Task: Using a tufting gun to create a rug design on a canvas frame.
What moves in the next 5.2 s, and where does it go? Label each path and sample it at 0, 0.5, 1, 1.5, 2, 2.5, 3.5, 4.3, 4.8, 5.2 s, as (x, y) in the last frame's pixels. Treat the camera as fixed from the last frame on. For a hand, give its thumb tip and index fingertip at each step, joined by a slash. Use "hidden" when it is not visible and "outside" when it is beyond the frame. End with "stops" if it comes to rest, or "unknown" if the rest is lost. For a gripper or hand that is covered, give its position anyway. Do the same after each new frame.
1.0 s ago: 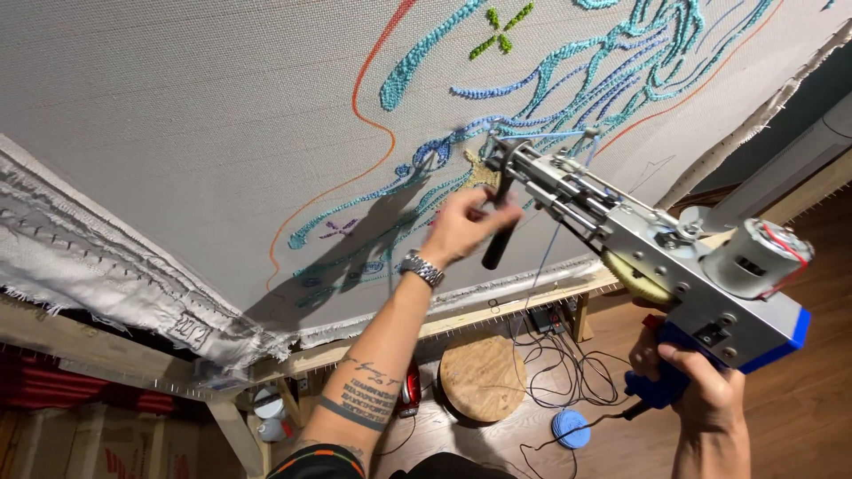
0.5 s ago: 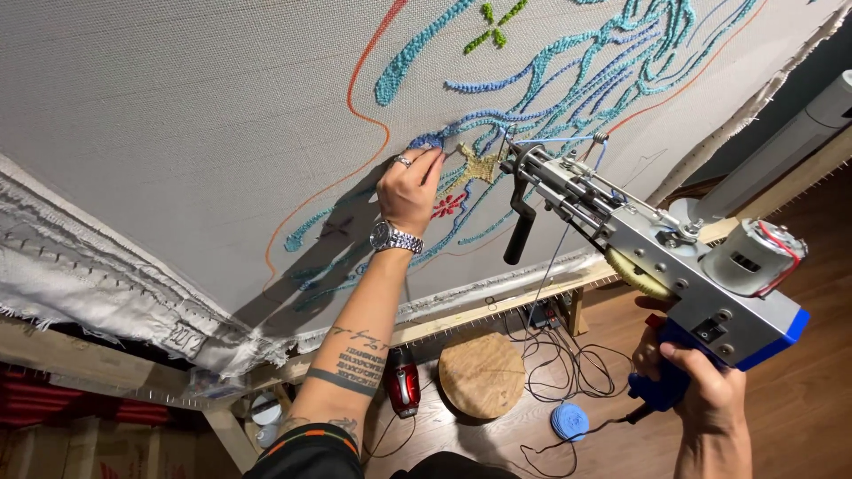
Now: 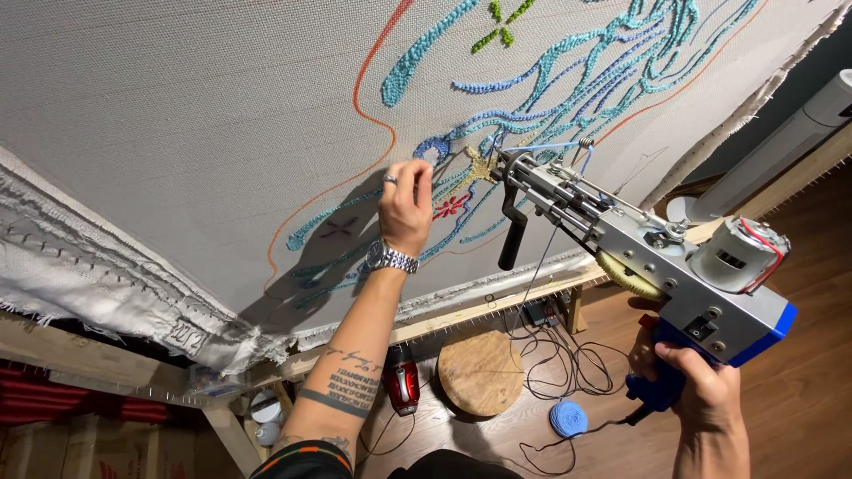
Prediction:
silver and blue tufting gun: (659, 270) (651, 275) (652, 281) (633, 278) (633, 281) (639, 279) (640, 273) (620, 256) (609, 249) (600, 253)
left hand: (428, 173)/(429, 171) (443, 157)/(441, 150) (456, 210)/(453, 213) (520, 250)/(526, 269) (519, 259)/(524, 268) (518, 274)/(534, 274) (522, 277)/(526, 280) (522, 232)/(519, 231) (515, 223)/(511, 226) (509, 222)/(501, 224)
right hand: (660, 347)/(634, 306) (654, 354)/(628, 309) (662, 361)/(634, 318) (655, 346)/(624, 315) (639, 344)/(622, 327) (651, 345)/(621, 317) (655, 343)/(626, 317) (614, 327)/(612, 319) (603, 321)/(595, 307) (591, 323)/(593, 313)

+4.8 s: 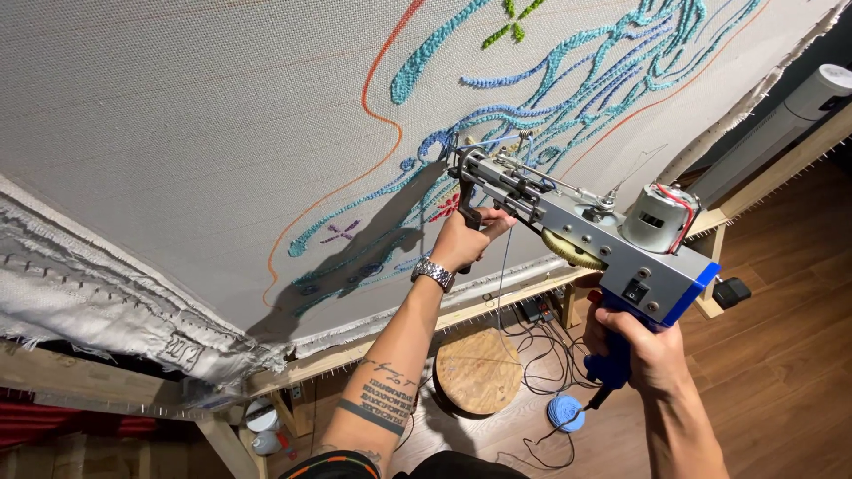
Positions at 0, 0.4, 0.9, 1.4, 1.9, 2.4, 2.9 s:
silver and blue tufting gun: (604, 242) (595, 246) (603, 263) (593, 251) (571, 235) (549, 227) (542, 228)
left hand: (510, 219)/(506, 222) (504, 218)/(496, 220) (508, 228)/(497, 228) (502, 223)/(494, 229) (488, 211)/(482, 208) (474, 191)/(473, 209) (472, 189)/(467, 198)
right hand: (601, 312)/(592, 299) (589, 315)/(590, 305) (608, 327)/(604, 315) (598, 322)/(594, 307) (565, 300)/(573, 300) (548, 292)/(539, 278) (549, 292)/(546, 274)

